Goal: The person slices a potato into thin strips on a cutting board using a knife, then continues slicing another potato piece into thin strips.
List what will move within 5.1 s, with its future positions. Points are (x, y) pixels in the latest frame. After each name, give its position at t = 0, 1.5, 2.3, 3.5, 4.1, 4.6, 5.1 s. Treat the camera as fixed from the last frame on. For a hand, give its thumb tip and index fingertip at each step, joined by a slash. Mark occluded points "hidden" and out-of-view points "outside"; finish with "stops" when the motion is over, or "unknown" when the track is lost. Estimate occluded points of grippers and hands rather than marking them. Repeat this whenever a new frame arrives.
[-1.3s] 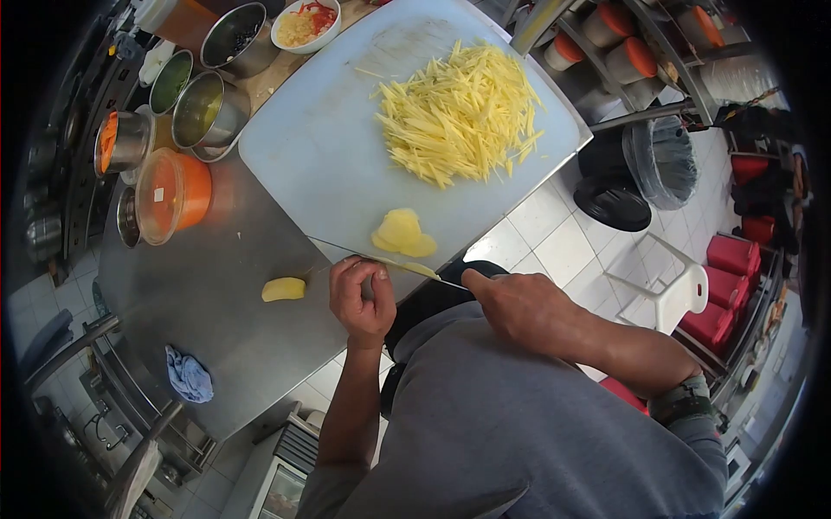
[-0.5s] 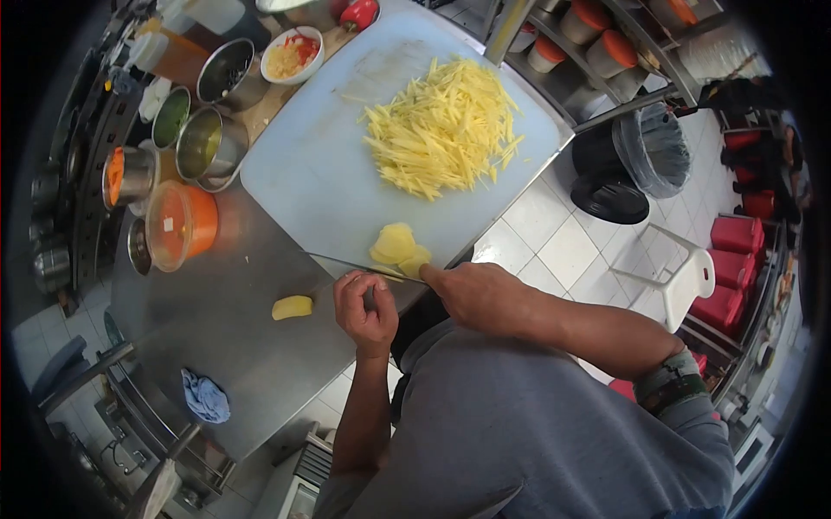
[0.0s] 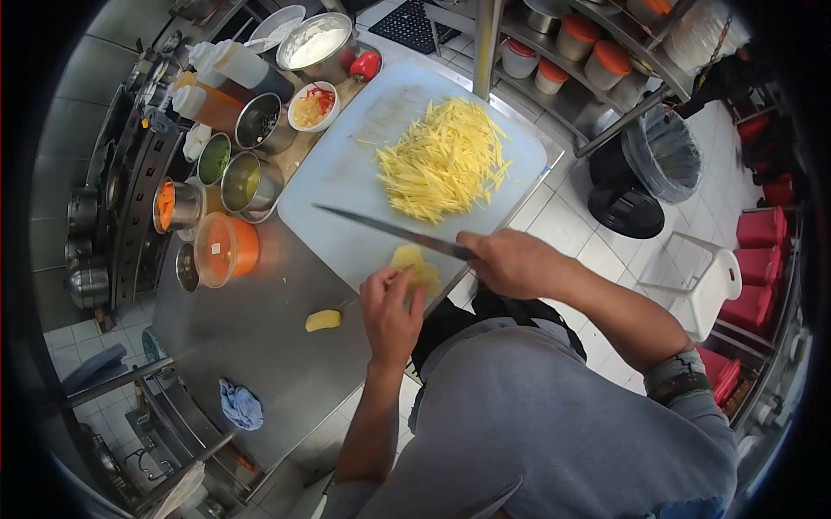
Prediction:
chef's knife with orange handle: (435, 244) (468, 255) (466, 276) (478, 257) (475, 239) (462, 256) (444, 263)
left hand: (416, 289)/(409, 274) (431, 275)/(395, 241) (419, 288)/(391, 267) (417, 285)/(409, 260) (380, 302)/(385, 294) (398, 283)/(396, 269) (403, 274)/(402, 264)
right hand: (474, 267)/(471, 251) (505, 281)/(494, 263) (509, 298)/(506, 286) (525, 280)/(511, 258) (519, 268)/(513, 250) (515, 282)/(506, 269) (492, 287)/(479, 271)

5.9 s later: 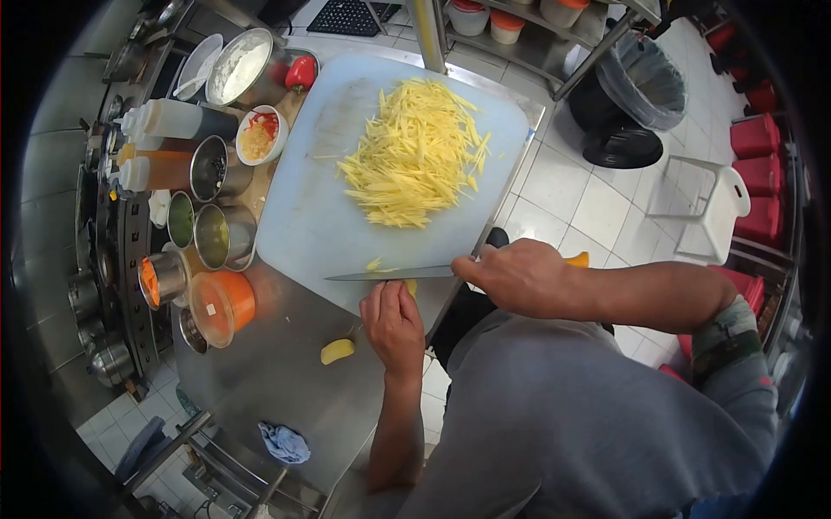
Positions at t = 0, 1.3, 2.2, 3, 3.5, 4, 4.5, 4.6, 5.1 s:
chef's knife with orange handle: (435, 271) (428, 275) (427, 278) (425, 282) (424, 285) (426, 285) (430, 293) (443, 294) (431, 298)
stack of potato slices: (409, 287) (406, 294) (407, 295) (408, 298) stops
left hand: (403, 289)/(399, 282) (400, 303)/(395, 289) (400, 302)/(396, 289) (400, 302)/(396, 294) (401, 302)/(394, 293) (401, 302)/(394, 296) (400, 306)/(395, 300) stops
right hand: (500, 286)/(478, 273) (487, 283)/(471, 271) (487, 291)/(468, 275) (488, 293)/(466, 278) (486, 291)/(465, 276) (483, 298)/(464, 280) (493, 304)/(471, 289) (504, 303)/(482, 289) (483, 301)/(467, 285)

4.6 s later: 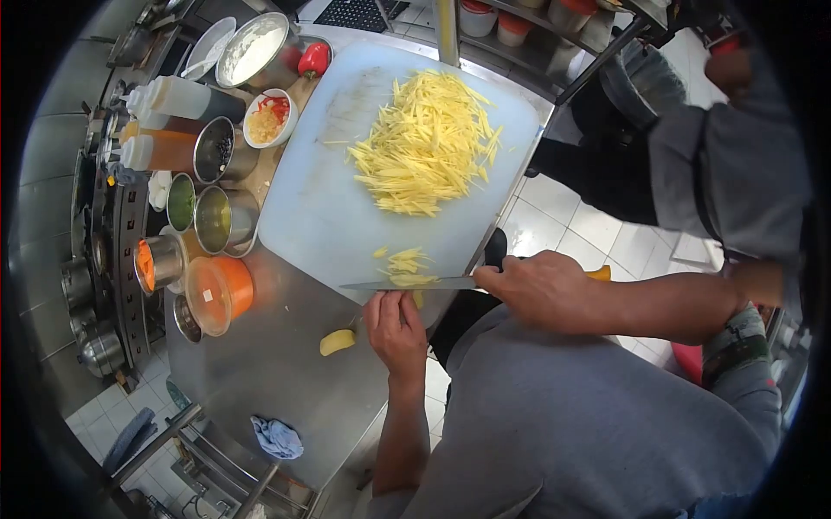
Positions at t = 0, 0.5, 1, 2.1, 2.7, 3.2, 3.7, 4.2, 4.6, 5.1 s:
chef's knife with orange handle: (452, 283) (439, 288) (433, 247) (449, 265) (441, 259) (436, 263) (437, 266) (434, 272) (435, 271) (430, 275)
stack of potato slices: (415, 295) (414, 294) (409, 274) (409, 262) (413, 264) (408, 262) stops
left hand: (405, 295)/(400, 289) (404, 296)/(401, 294) (409, 290)/(402, 274) (412, 278)/(405, 268) (411, 278)/(405, 269) (411, 279)/(405, 272) (409, 283)/(405, 274) (406, 287)/(404, 279) stops
right hand: (512, 294)/(491, 279) (491, 291)/(476, 275) (490, 258)/(469, 244) (502, 275)/(487, 262) (493, 272)/(479, 259) (490, 276)/(476, 262) (496, 286)/(480, 270) (492, 282)/(477, 266) (494, 280)/(480, 264) (479, 287)/(468, 273)

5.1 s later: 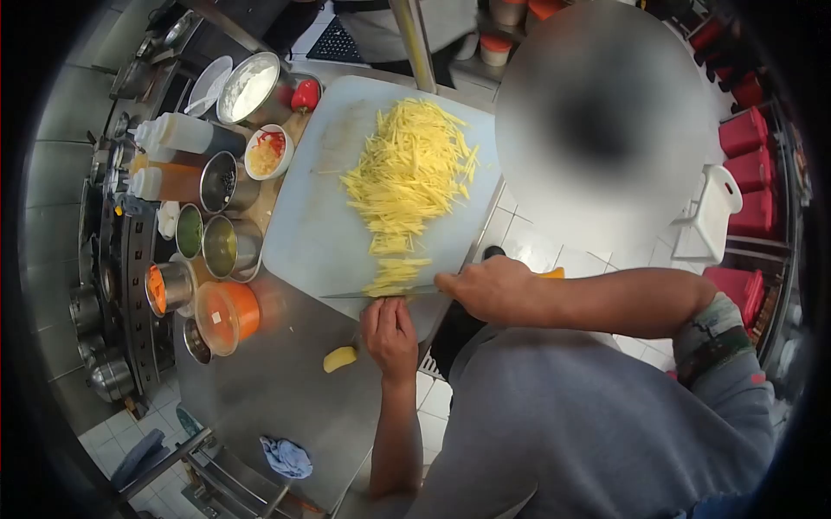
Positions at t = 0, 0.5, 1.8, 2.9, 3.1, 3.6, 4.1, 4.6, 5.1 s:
chef's knife with orange handle: (421, 289) (423, 294) (428, 300) (415, 138) (445, 144) (569, 132) (500, 226) (434, 231) (458, 241)
left hand: (399, 303)/(396, 300) (397, 308)/(396, 303) (397, 315)/(396, 311) (353, 198)/(351, 191) (350, 203)/(344, 183) (380, 201)/(365, 171) (357, 369)/(340, 350) (352, 349)/(341, 339) (349, 389)/(328, 383)
right hand: (467, 297)/(456, 285) (469, 303)/(458, 291) (478, 310)/(469, 305) (465, 163)/(464, 139) (503, 154)/(489, 131) (631, 148)/(620, 118) (556, 250)/(553, 239) (471, 241)/(469, 233) (504, 255)/(501, 254)

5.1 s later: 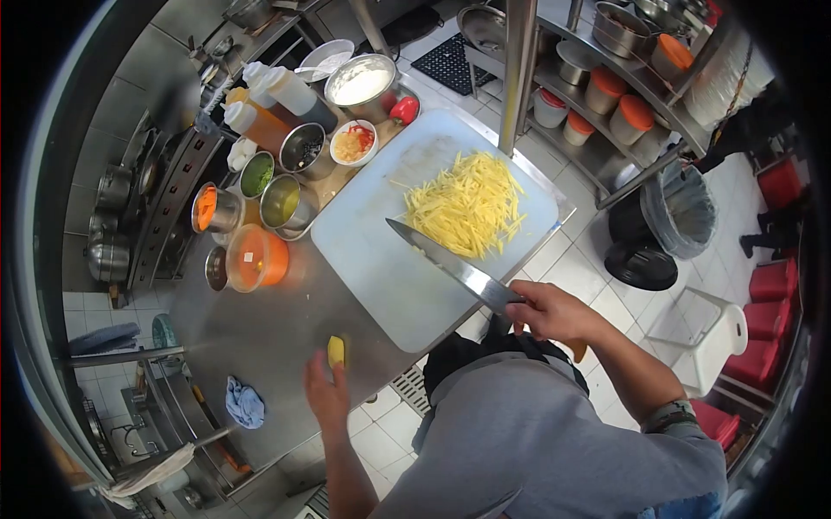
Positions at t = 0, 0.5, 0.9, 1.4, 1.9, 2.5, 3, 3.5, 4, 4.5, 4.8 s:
chef's knife with orange handle: (480, 283) (470, 292) (460, 310) (474, 324) (476, 325) (468, 322) (461, 321) (459, 318) (452, 314) (456, 318) (463, 325)
peeled potato piece: (336, 350) (411, 303) (416, 312) stops
left hand: (337, 366)/(321, 353) (404, 312)/(405, 291) (419, 318)/(415, 310) (416, 317)/(414, 312) (413, 317)/(413, 311) (413, 317)/(411, 310) (412, 317)/(411, 311) (412, 317)/(410, 311) (408, 318)/(408, 313) stops
right hand: (511, 308)/(509, 307) (507, 321)/(497, 307) (503, 338)/(494, 324) (520, 348)/(511, 332) (523, 351)/(514, 335) (514, 348)/(503, 332) (503, 347)/(496, 331) (502, 344)/(492, 330) (492, 341)/(482, 329) (496, 343)/(488, 331) (511, 351)/(500, 338)

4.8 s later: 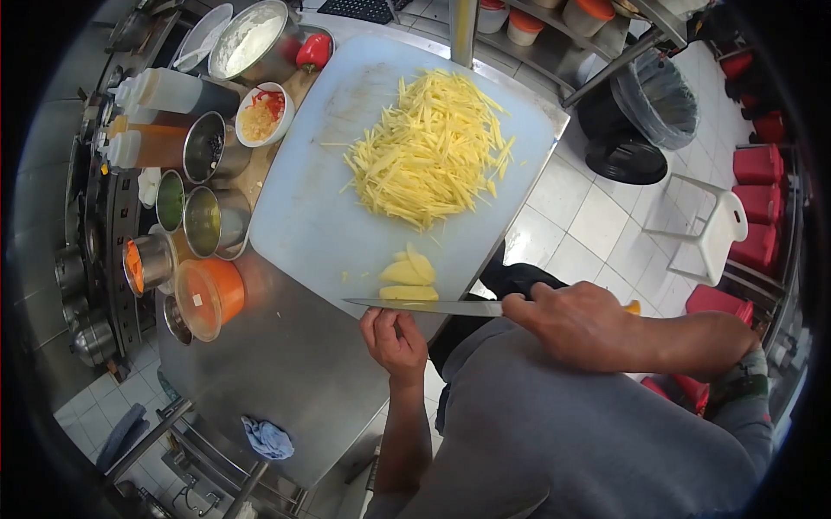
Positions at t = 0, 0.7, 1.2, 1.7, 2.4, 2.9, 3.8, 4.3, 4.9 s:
chef's knife with orange handle: (473, 308) (476, 308) (470, 308) (449, 296) (440, 292) (456, 308) (474, 312) stops
peeled potato piece: (408, 295) (409, 293) (408, 295) (407, 296) (389, 307) (402, 301) stops
left hand: (396, 312)/(396, 306) (396, 312)/(396, 306) (396, 312)/(395, 307) (400, 310)/(397, 305) (390, 310)/(379, 310) (405, 315)/(397, 308) stops
right hand: (542, 326)/(524, 311) (542, 325)/(526, 310) (539, 327)/(521, 310) (508, 318)/(493, 303) (500, 303)/(478, 292) (523, 324)/(505, 308) (536, 328)/(519, 313) (537, 330)/(524, 317) (539, 332)/(527, 317)

